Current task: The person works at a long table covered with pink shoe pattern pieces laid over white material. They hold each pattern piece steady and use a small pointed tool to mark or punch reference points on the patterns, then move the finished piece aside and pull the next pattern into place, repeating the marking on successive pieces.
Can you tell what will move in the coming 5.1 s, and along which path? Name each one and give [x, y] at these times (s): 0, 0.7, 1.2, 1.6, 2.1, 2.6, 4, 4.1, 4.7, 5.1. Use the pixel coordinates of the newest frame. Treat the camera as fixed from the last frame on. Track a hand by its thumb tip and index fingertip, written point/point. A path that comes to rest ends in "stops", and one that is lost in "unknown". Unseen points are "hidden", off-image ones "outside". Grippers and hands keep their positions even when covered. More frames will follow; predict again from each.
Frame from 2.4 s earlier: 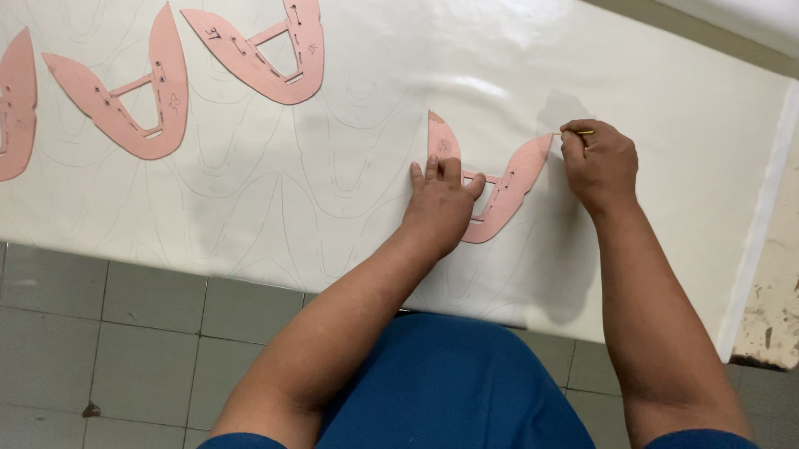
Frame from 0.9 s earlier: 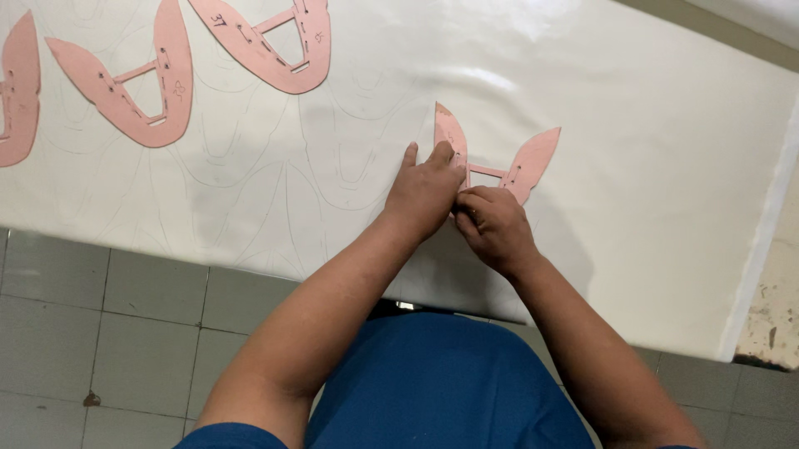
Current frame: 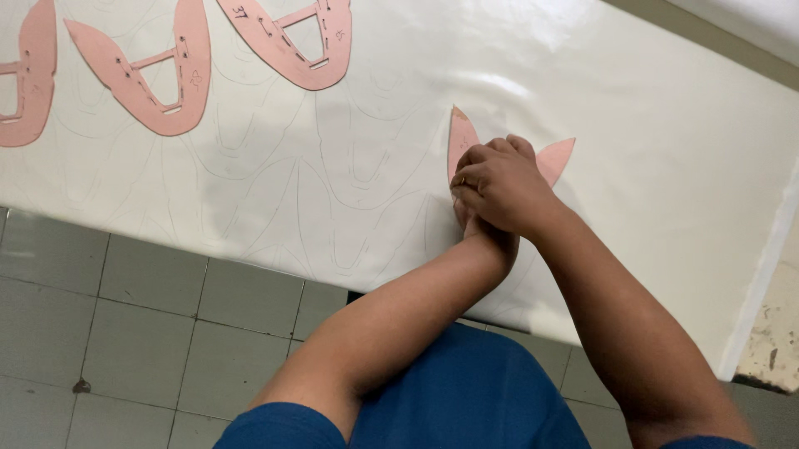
thin gold pointed marking tool: [466, 182] [508, 130] [499, 182] [493, 187] [499, 207] [497, 218] [529, 193] [533, 184] [550, 181] [544, 191]
left hand: [488, 225]/[494, 209] [466, 208]/[467, 195] [456, 208]/[466, 183] [456, 208]/[462, 190] [466, 225]/[462, 195] [466, 224]/[464, 190] [463, 219]/[463, 194] [461, 216]/[463, 193] [463, 223]/[460, 194] [465, 229]/[462, 192]
right hand: [461, 191]/[455, 191] [505, 130]/[503, 127] [499, 185]/[497, 179] [490, 196]/[489, 188] [493, 209]/[491, 202] [497, 224]/[494, 218] [526, 195]/[529, 193] [530, 187]/[532, 185] [548, 180]/[548, 177] [544, 192]/[542, 188]

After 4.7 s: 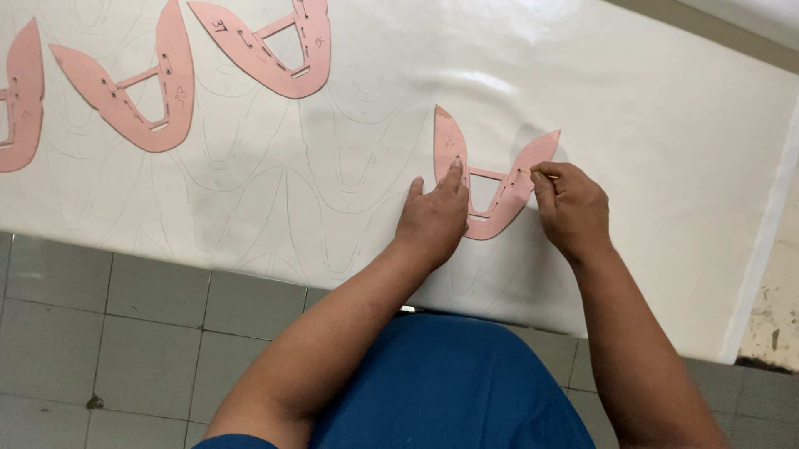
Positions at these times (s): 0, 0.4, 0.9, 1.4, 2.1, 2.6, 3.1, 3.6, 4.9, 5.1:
pink U-shaped shoe pattern marked 36: [487, 175] [486, 175] [484, 174] [486, 177] [491, 181] [586, 161] [510, 119] [492, 117] stops
thin gold pointed marking tool: [542, 173] [537, 184] [490, 180] [478, 171] [568, 178] [652, 190] [582, 137] hidden hidden hidden
left hand: [458, 221]/[454, 192] [461, 227]/[456, 190] [461, 228]/[453, 196] [461, 223]/[452, 194] [466, 233]/[455, 200] [436, 233]/[438, 207] [454, 180]/[447, 143] [451, 139]/[445, 91] [458, 147]/[448, 91] [458, 147]/[447, 92]
right hand: [539, 173]/[540, 170] [536, 185]/[535, 182] [490, 185]/[487, 179] [475, 173]/[478, 169] [562, 183]/[554, 165] [618, 174]/[624, 169] [545, 158]/[558, 130] [541, 136]/[560, 101] stops

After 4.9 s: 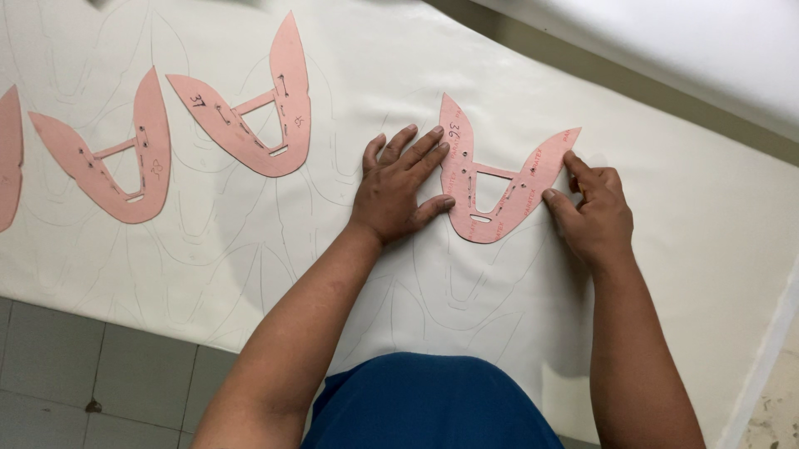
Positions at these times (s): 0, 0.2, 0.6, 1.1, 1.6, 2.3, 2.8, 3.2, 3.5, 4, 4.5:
thin gold pointed marking tool: hidden hidden hidden hidden [569, 176] [449, 154] [457, 73] [490, 135] [497, 160] [493, 182] [533, 173]
left hand: [452, 203]/[444, 146] [452, 203]/[443, 146] [451, 205]/[443, 148] [451, 205]/[449, 154] [468, 210]/[456, 160] [477, 234]/[482, 213] [467, 224]/[472, 174] [464, 203]/[462, 180] [458, 199]/[461, 171] [455, 200]/[462, 158] [458, 200]/[470, 163]
right hand: [546, 196]/[567, 156] [546, 195]/[567, 155] [543, 197]/[566, 156] [542, 197]/[566, 157] [545, 185]/[563, 155] [446, 162]/[448, 171] [455, 73]/[456, 78] [486, 138]/[484, 141] [496, 161]/[492, 161] [494, 190]/[490, 186] [533, 170]/[535, 170]

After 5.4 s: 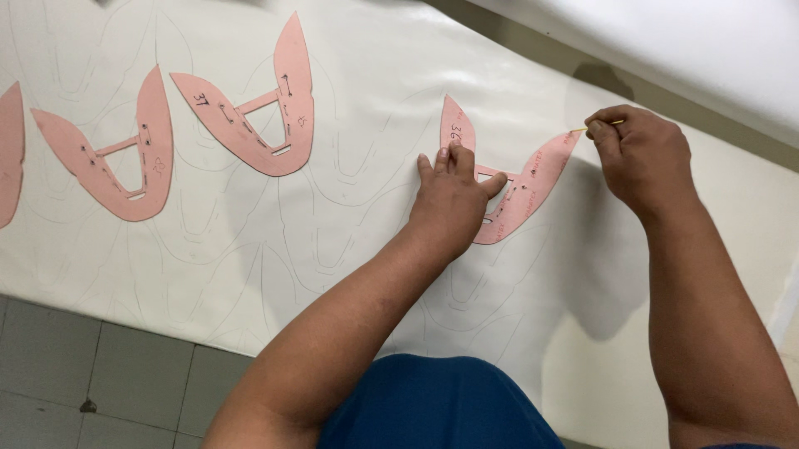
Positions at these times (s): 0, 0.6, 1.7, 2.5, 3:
thin gold pointed marking tool: [602, 126] [604, 130] [472, 231] [464, 192] [464, 95]
left hand: [461, 210]/[498, 170] [459, 210]/[498, 170] [456, 187]/[466, 168] [504, 234]/[508, 204] [487, 208]/[492, 167]
right hand: [596, 124]/[596, 126] [601, 128]/[599, 131] [474, 235]/[474, 230] [462, 200]/[458, 203] [460, 93]/[459, 96]

